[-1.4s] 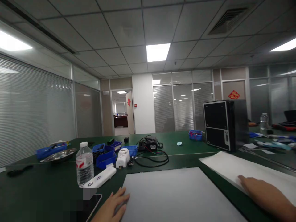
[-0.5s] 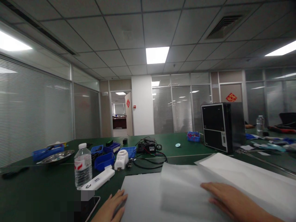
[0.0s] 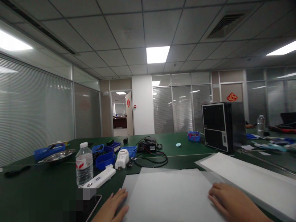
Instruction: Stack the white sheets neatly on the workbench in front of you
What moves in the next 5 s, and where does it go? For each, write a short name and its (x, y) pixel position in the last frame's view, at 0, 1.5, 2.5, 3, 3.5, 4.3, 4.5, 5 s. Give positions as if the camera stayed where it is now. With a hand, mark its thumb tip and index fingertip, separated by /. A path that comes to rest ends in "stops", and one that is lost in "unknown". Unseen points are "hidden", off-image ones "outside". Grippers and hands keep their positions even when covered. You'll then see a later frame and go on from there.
translucent white sheet: (173, 196) (144, 197) hidden hidden hidden hidden hidden hidden
translucent white sheet: (250, 178) hidden (168, 195) (172, 195) (172, 195) hidden hidden hidden
stiff opaque white sheet: hidden (254, 178) (254, 178) (251, 177) (226, 183) (176, 194) (175, 194) (172, 194)
left hand: (126, 207)/(129, 194) (123, 210)/(127, 192) (122, 209)/(127, 192) (120, 208)/(128, 195) (123, 208)/(129, 194) (124, 211)/(129, 194) (123, 207)/(129, 194) (120, 211)/(130, 194)

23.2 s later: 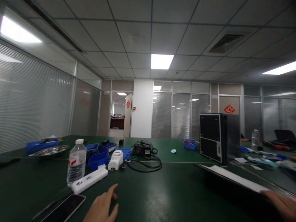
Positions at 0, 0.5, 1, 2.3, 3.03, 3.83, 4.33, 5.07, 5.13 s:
translucent white sheet: hidden hidden (244, 190) (244, 190) (211, 199) (161, 207) (165, 204) hidden hidden
translucent white sheet: hidden hidden hidden hidden (246, 192) (246, 192) (251, 191) (165, 204) (165, 204)
gray film sheet: hidden hidden hidden (160, 205) (144, 208) hidden hidden hidden hidden
left hand: (115, 205)/(117, 187) (116, 191)/(119, 188) (116, 207)/(116, 193) (119, 212)/(118, 191) (118, 205)/(118, 195) (117, 211)/(118, 192) (118, 204)/(119, 193) (118, 207)/(118, 192) (118, 207)/(118, 192)

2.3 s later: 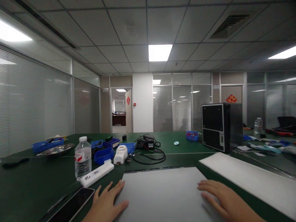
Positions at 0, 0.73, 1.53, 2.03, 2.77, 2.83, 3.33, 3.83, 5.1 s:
translucent white sheet: (250, 178) (216, 185) (168, 195) (171, 192) hidden hidden hidden hidden hidden
translucent white sheet: hidden (253, 177) (253, 177) (256, 176) (172, 193) (171, 192) (171, 193) (170, 192) hidden
stiff opaque white sheet: hidden hidden hidden hidden (258, 181) (258, 181) (258, 181) (259, 179) (168, 190)
gray film sheet: (166, 193) (151, 197) hidden hidden hidden hidden hidden hidden hidden
left hand: (128, 201)/(125, 183) (126, 196)/(125, 187) (125, 201)/(125, 184) (126, 195)/(126, 185) (126, 197)/(125, 184) (126, 197)/(125, 184) (118, 205)/(126, 186) (120, 201)/(126, 186) (121, 197)/(124, 185)
right hand: (207, 197)/(199, 189) (215, 188)/(209, 180) (205, 210)/(194, 197) (236, 181)/(236, 182) (206, 198)/(201, 192) (207, 198)/(202, 193) (216, 187)/(209, 176) (231, 180)/(227, 178) unknown

